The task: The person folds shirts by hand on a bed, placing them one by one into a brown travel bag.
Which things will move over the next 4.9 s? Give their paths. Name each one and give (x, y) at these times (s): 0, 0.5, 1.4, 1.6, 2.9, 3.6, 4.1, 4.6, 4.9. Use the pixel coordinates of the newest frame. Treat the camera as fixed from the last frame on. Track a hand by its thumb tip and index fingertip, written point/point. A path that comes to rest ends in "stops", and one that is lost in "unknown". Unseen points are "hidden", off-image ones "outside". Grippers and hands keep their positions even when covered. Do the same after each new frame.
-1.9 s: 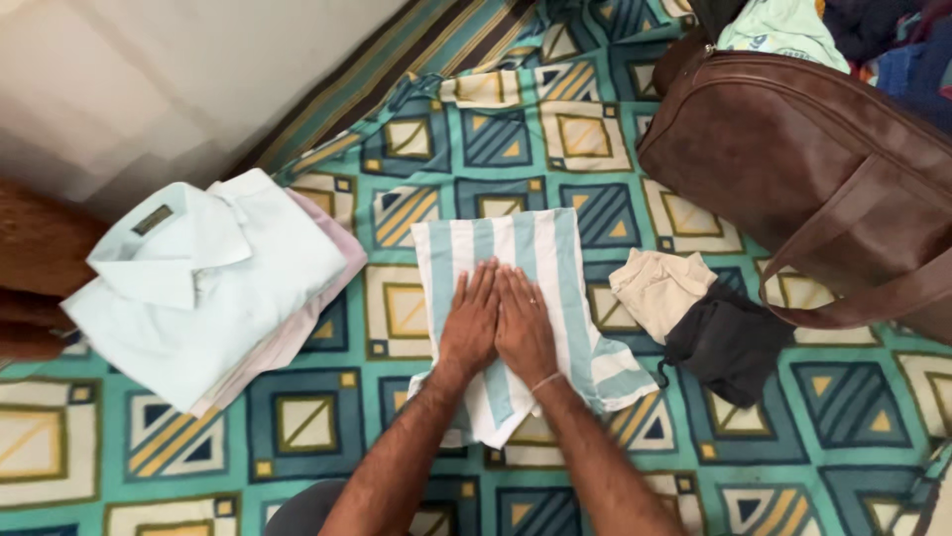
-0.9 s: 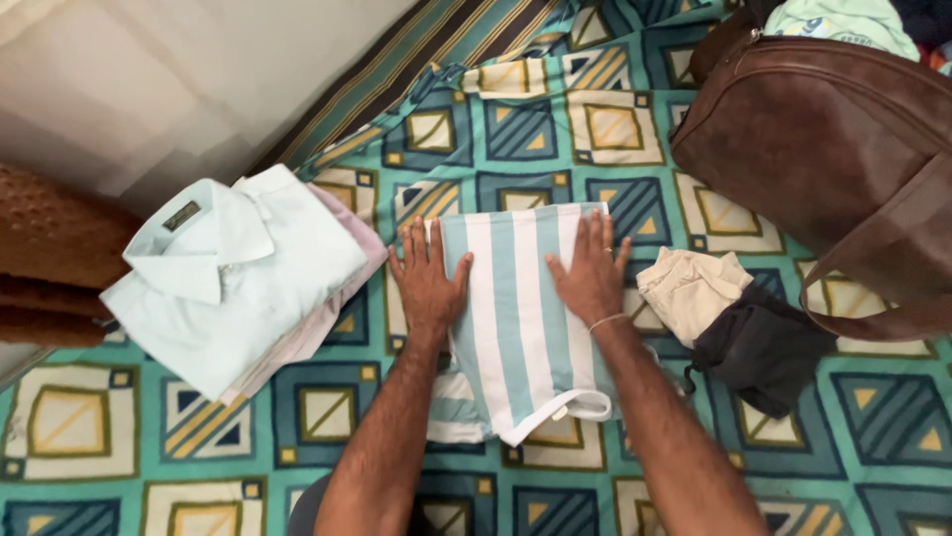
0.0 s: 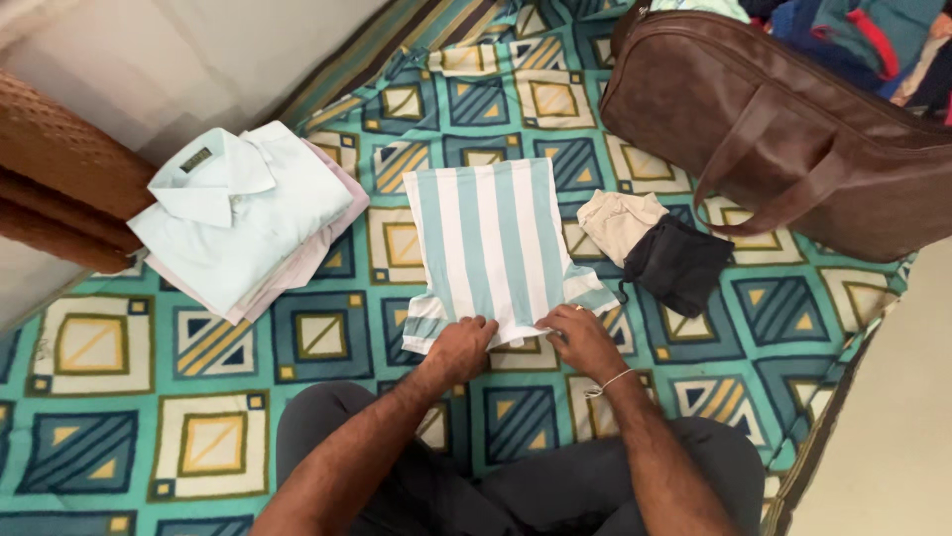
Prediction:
teal and white striped T-shirt: (492, 253) (499, 254) (492, 254) (497, 250) (492, 254) (507, 264) stops
left hand: (484, 361)/(492, 333) (473, 358)/(488, 325) (416, 319)/(401, 314) (429, 318)/(414, 319) (419, 198)/(422, 184) (488, 212)/(484, 179) (484, 219)/(457, 187) (504, 233)/(477, 200) (484, 222)/(452, 197)
right hand: (549, 338)/(540, 327) (588, 332)/(568, 325) (525, 311)/(556, 279) (470, 335)/(495, 289) (451, 323)/(451, 311) (503, 335)/(516, 326) (508, 332)/(520, 329) (516, 318)/(522, 312) (521, 314)/(527, 309)

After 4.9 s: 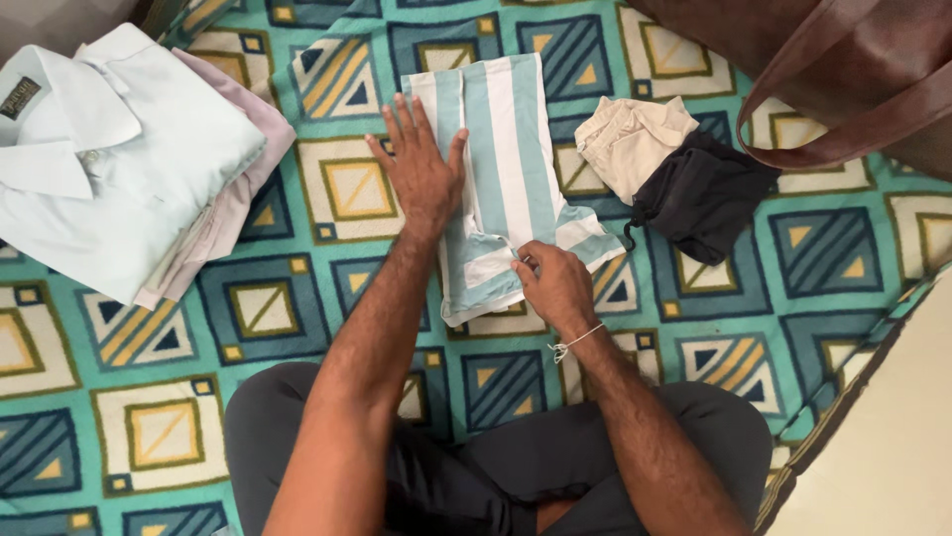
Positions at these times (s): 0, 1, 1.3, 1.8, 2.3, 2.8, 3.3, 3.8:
teal and white striped T-shirt: (495, 189) (500, 190) (488, 187) (487, 183) (492, 184) (495, 184) (503, 182) (504, 172)
left hand: (464, 136)/(420, 100) (458, 105)/(442, 105) (403, 106)/(406, 80) (406, 110)/(393, 95) (471, 265)/(461, 256) (452, 252)/(434, 254) (474, 223)/(474, 182) (550, 99)/(531, 65)
right hand: (511, 263)/(520, 255) (517, 265)/(523, 258) (519, 263)/(524, 263) (511, 268)/(527, 269) (511, 261)/(523, 260) (515, 265)/(526, 263) (486, 280)/(483, 238) (587, 237)/(612, 201)

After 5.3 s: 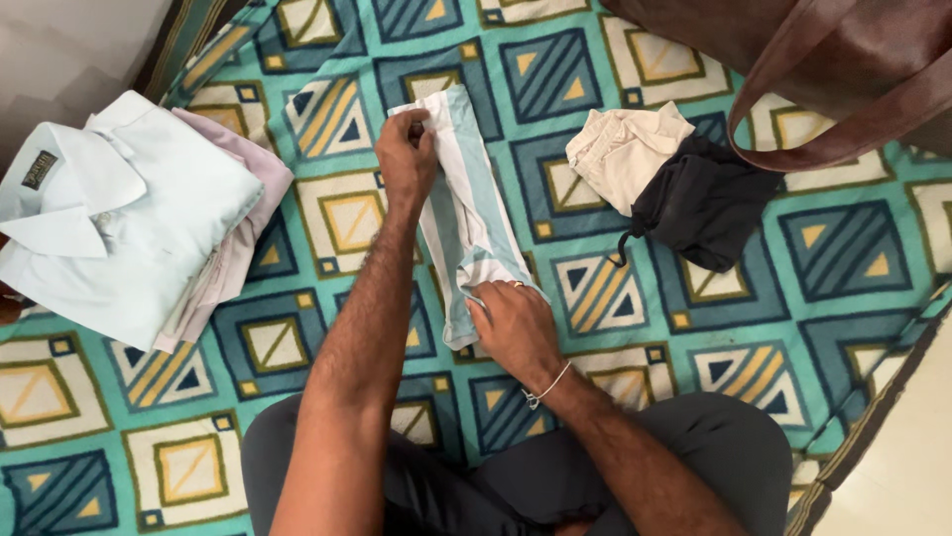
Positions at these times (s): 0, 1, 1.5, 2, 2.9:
teal and white striped T-shirt: (464, 216) (461, 211) (453, 211) (460, 215) (438, 217)
left hand: (430, 131)/(423, 111) (517, 182)/(484, 129) (508, 295)/(492, 246) (494, 343)/(496, 279) (493, 305)/(497, 276)
right hand: (470, 304)/(478, 297) (514, 287)/(514, 253) (538, 288)/(544, 277) (549, 311)/(571, 314) (595, 187)/(604, 172)

